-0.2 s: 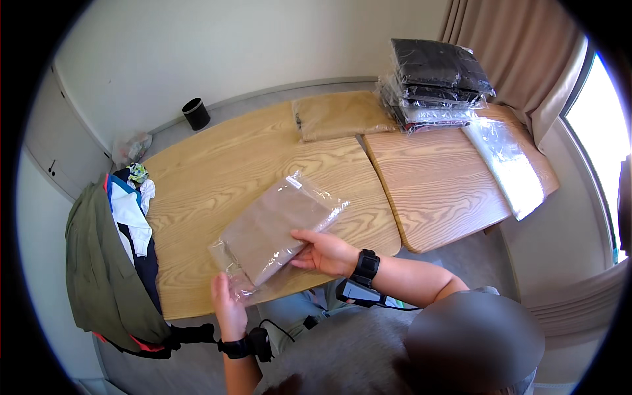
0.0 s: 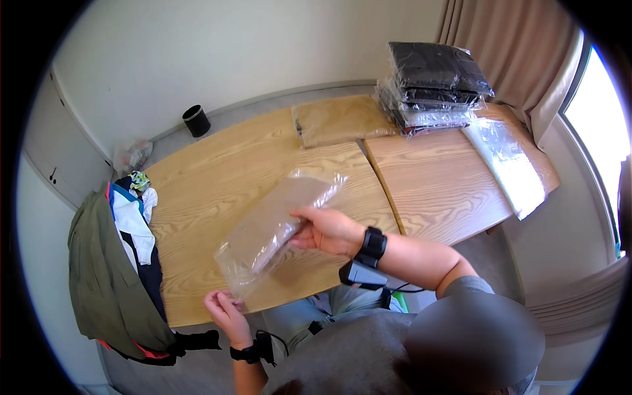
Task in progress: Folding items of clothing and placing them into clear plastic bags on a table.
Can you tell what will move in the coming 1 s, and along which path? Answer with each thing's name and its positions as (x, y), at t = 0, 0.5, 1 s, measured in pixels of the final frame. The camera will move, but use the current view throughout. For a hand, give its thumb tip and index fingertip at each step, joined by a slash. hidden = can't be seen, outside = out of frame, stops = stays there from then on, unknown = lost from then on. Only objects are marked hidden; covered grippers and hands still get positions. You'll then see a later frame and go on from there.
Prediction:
beige garment in clear plastic bag: (276, 229) (338, 112) (335, 111)
left hand: (220, 294)/(221, 292) (233, 297)/(229, 292) (232, 299)/(227, 295)
right hand: (293, 208)/(284, 215) (352, 108)/(346, 114) (349, 113)/(343, 118)

